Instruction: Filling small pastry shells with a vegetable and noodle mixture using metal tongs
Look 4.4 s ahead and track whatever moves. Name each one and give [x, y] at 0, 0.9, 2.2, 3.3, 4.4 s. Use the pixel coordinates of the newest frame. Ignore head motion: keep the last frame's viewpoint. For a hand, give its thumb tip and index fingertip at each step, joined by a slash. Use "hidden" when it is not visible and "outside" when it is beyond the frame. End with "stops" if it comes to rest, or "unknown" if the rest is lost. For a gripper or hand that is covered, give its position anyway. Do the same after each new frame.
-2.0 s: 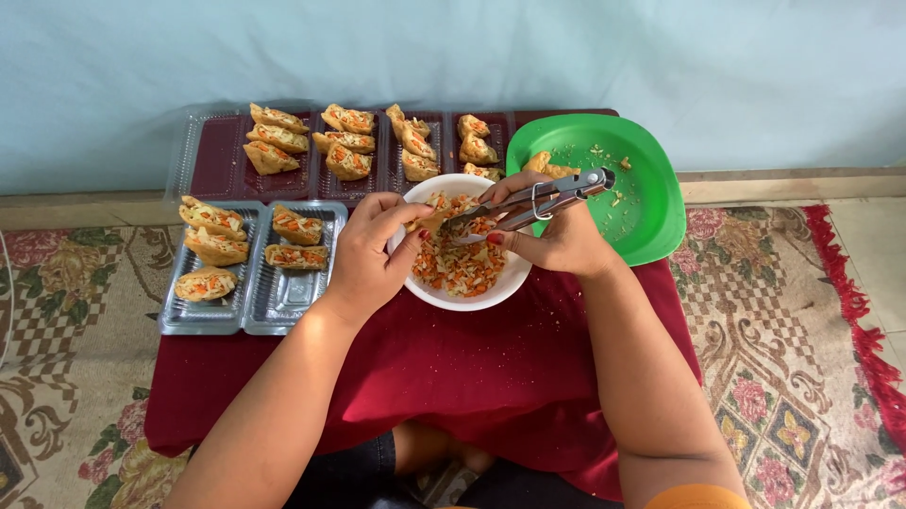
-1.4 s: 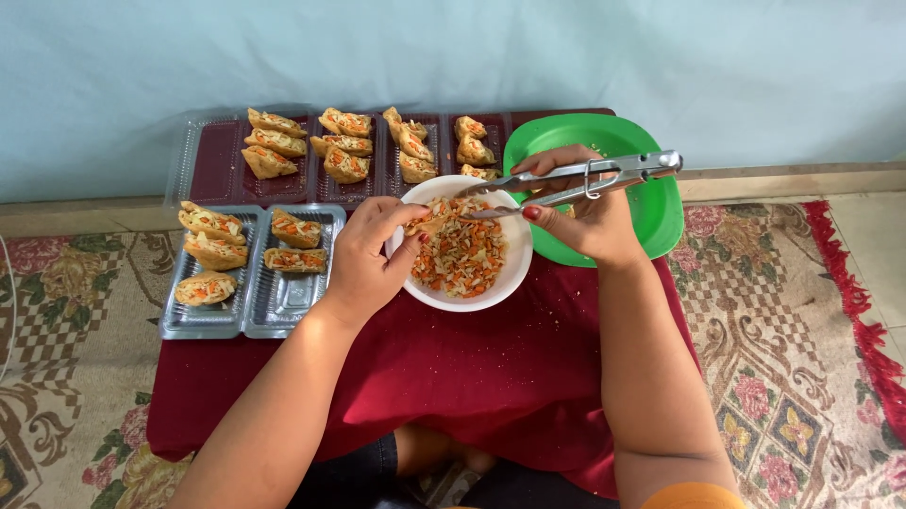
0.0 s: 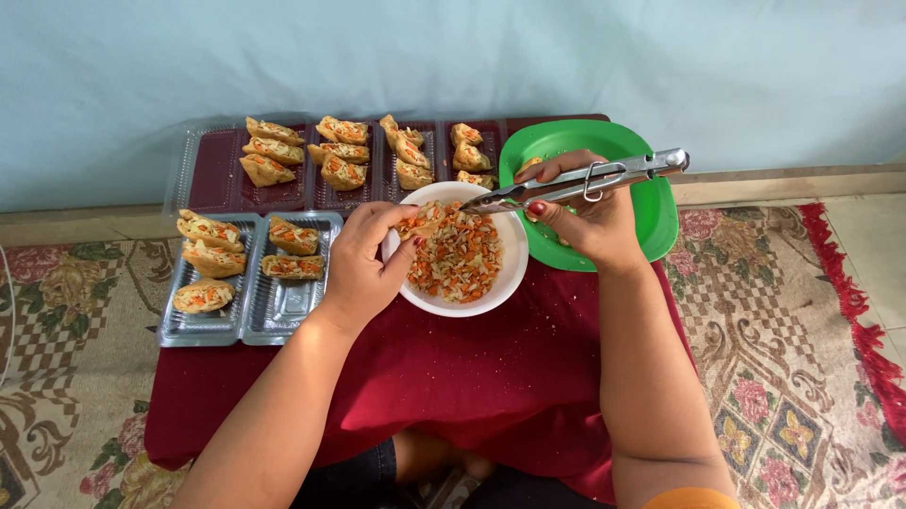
metal tongs: [580, 182] [566, 186] [578, 181] [593, 188] [563, 233]
fried pastry shell: [419, 223] [423, 225] [425, 229] [420, 230] [406, 250]
left hand: [412, 235]/[415, 212] [415, 236]/[419, 214] [413, 235]/[425, 220] [414, 243]/[414, 216] [400, 262]/[395, 233]
right hand: [527, 201]/[544, 177] [517, 206]/[535, 174] [531, 202]/[552, 167] [544, 205]/[568, 169] [526, 242]/[544, 220]

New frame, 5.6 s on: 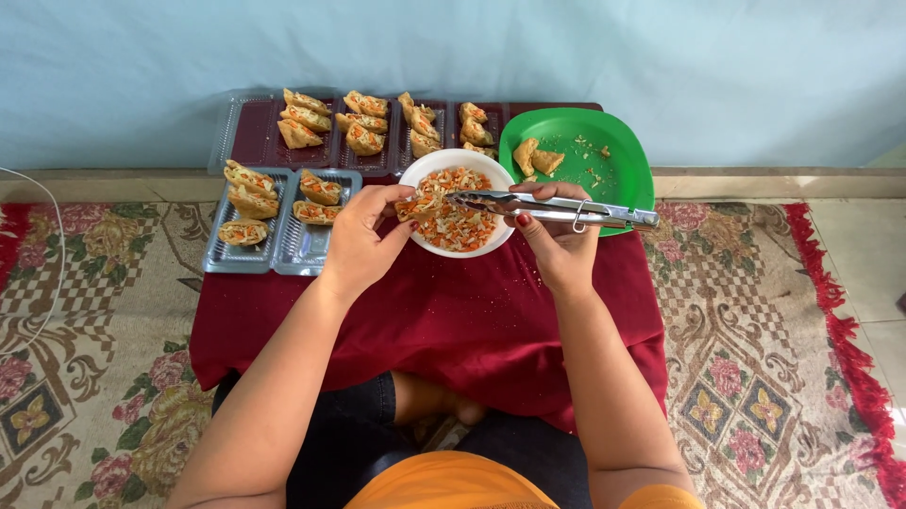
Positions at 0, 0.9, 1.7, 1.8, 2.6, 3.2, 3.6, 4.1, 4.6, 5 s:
metal tongs: [552, 208] [554, 216] [545, 224] [545, 224] [544, 229] [545, 227] [545, 228] [544, 230] [545, 186] [498, 153]
fried pastry shell: [419, 206] [358, 204] [313, 233] [313, 232] [318, 230] [326, 234] [328, 234] [324, 232] stops
left hand: [415, 221]/[410, 191] [358, 218]/[351, 188] [297, 242]/[305, 203] [299, 243]/[306, 203] [304, 246]/[309, 211] [315, 241]/[333, 238] [318, 237]/[331, 237] [336, 219]/[335, 225] [381, 172]/[396, 159] [383, 188]/[407, 168]
right hand: [517, 213]/[539, 195] [516, 222]/[539, 198] [512, 231]/[537, 210] [512, 230]/[536, 210] [508, 236]/[532, 214] [511, 235]/[535, 213] [510, 236]/[533, 214] [507, 237]/[532, 216] [503, 191]/[529, 171] [465, 177]/[469, 153]

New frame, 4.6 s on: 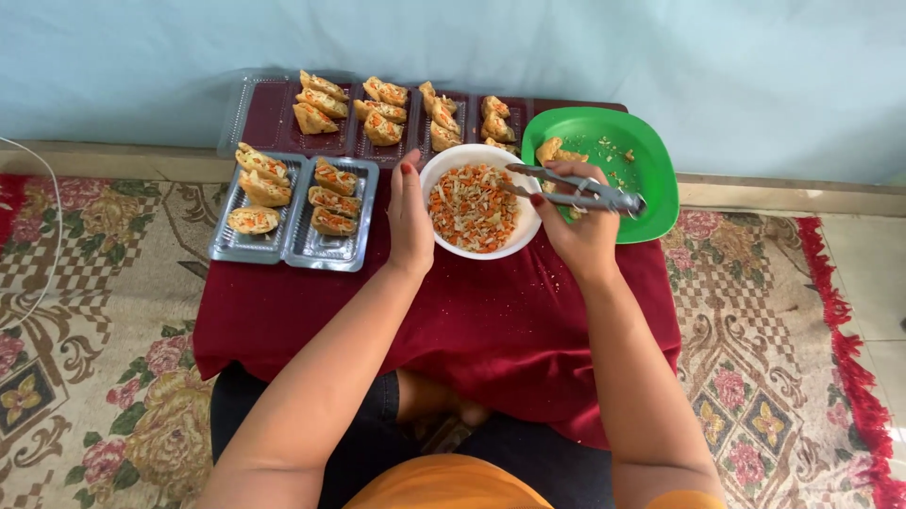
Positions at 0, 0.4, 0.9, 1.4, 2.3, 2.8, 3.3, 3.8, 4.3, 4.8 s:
metal tongs: [573, 189] [525, 152] [551, 166] [548, 175] [526, 187] [570, 155] [651, 131] [680, 150] [667, 147] [640, 138]
fried pastry shell: [571, 157] [571, 157] [571, 157] [571, 157] [571, 157] [571, 157] [571, 157] [571, 157] [571, 164] [525, 147]
left hand: [404, 166]/[417, 152] [403, 182]/[428, 162] [396, 180]/[424, 161] [396, 181]/[428, 163] [396, 182]/[428, 165] [397, 180]/[429, 163] [398, 181]/[425, 164] [396, 180]/[430, 166] [399, 178]/[428, 166] [456, 195]/[442, 163]
right hand: [529, 193]/[558, 173] [488, 175]/[495, 150] [524, 185]/[530, 159] [509, 195]/[518, 170] [490, 206]/[496, 188] [545, 157]/[552, 139] [639, 119]/[647, 116] [689, 130]/[689, 143] [665, 130]/[670, 139] [637, 139]/[643, 123]

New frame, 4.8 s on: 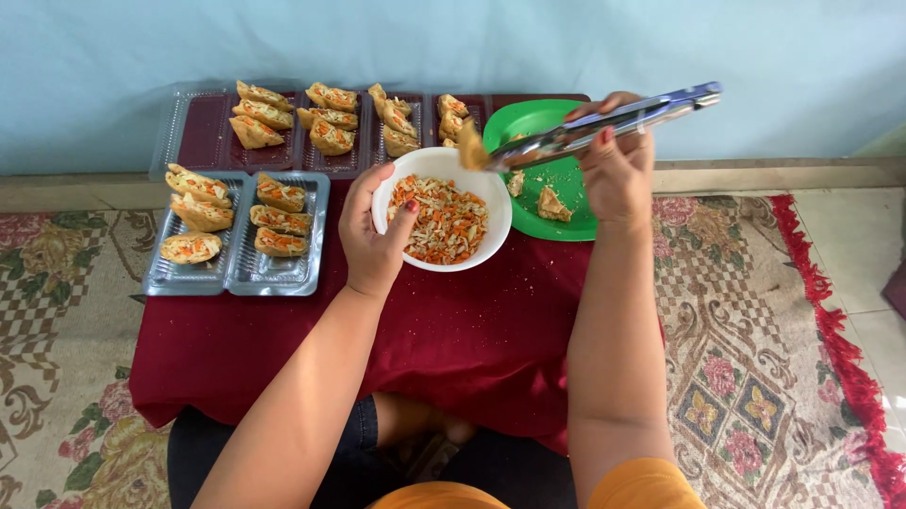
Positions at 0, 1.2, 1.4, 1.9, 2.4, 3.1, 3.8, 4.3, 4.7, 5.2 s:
metal tongs: [602, 127] [510, 187] [513, 179] [551, 151] [530, 159] [522, 164] [515, 168] [528, 160] [505, 176] [541, 157]
fried pastry shell: [473, 146] [408, 194] [406, 193] stops
left hand: [410, 203]/[392, 170] [399, 211]/[389, 189] [397, 210]/[386, 186] [394, 203]/[381, 170] [419, 206]/[392, 182] [420, 211]/[394, 178] [412, 212]/[390, 187] [407, 213]/[387, 181] [402, 214]/[383, 173] [409, 216]/[392, 171]
right hand: [598, 129]/[604, 111] [488, 231]/[488, 192] [479, 209]/[484, 180] [530, 160]/[549, 138] [510, 167]/[526, 144] [499, 178]/[516, 152] [482, 180]/[510, 153] [499, 172]/[527, 140] [473, 200]/[490, 172] [519, 168]/[545, 142]

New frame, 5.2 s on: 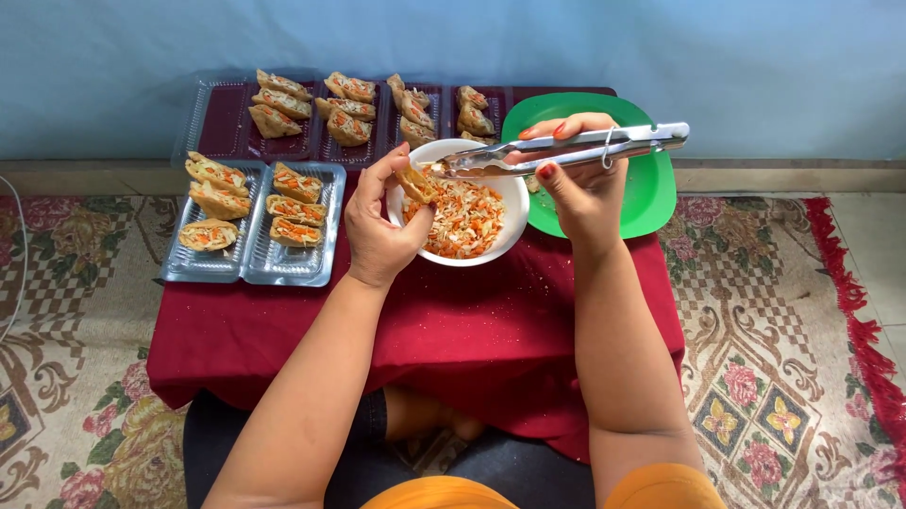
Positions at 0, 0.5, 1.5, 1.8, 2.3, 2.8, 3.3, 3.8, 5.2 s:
metal tongs: [561, 151] [551, 153] [545, 158] [560, 149] [527, 168] [563, 153] [549, 157] [559, 153] [539, 175]
left hand: [423, 209]/[407, 163] [425, 207]/[409, 163] [431, 208]/[417, 160] [426, 210]/[413, 160] [434, 201]/[407, 155] [438, 204]/[417, 160] stops
right hand: [537, 162]/[565, 136] [527, 163]/[555, 138] [519, 176]/[548, 142] [534, 159]/[564, 132] [489, 193]/[507, 178] [537, 161]/[567, 135] [523, 166]/[554, 139] [535, 164]/[567, 134] [497, 191]/[537, 160]

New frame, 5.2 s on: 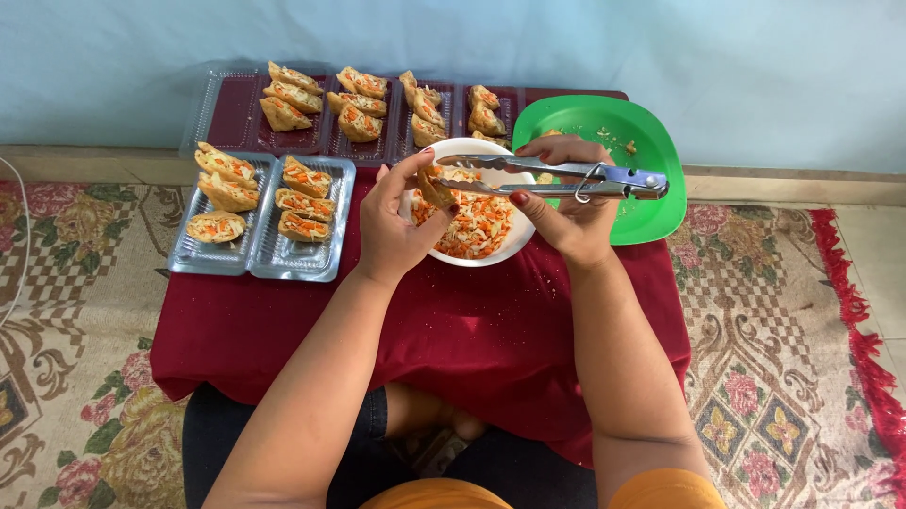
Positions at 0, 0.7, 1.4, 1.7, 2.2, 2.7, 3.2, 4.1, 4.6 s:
metal tongs: [555, 177] [569, 170] [564, 171] [579, 162] [583, 159] [539, 168] [556, 137] [562, 124] [542, 147]
left hand: [453, 207]/[432, 158] [448, 207]/[429, 159] [444, 208]/[429, 159] [441, 209]/[429, 159] [441, 210]/[432, 159] [428, 215]/[424, 155] [440, 213]/[447, 145] [434, 218]/[447, 160] [439, 218]/[440, 160]
right hand: [512, 191]/[554, 162] [529, 186]/[575, 154] [527, 179]/[566, 157] [543, 175]/[584, 145] [556, 168]/[592, 143] [497, 194]/[520, 157] [515, 181]/[537, 125] [499, 155]/[498, 136] [487, 178]/[467, 148]

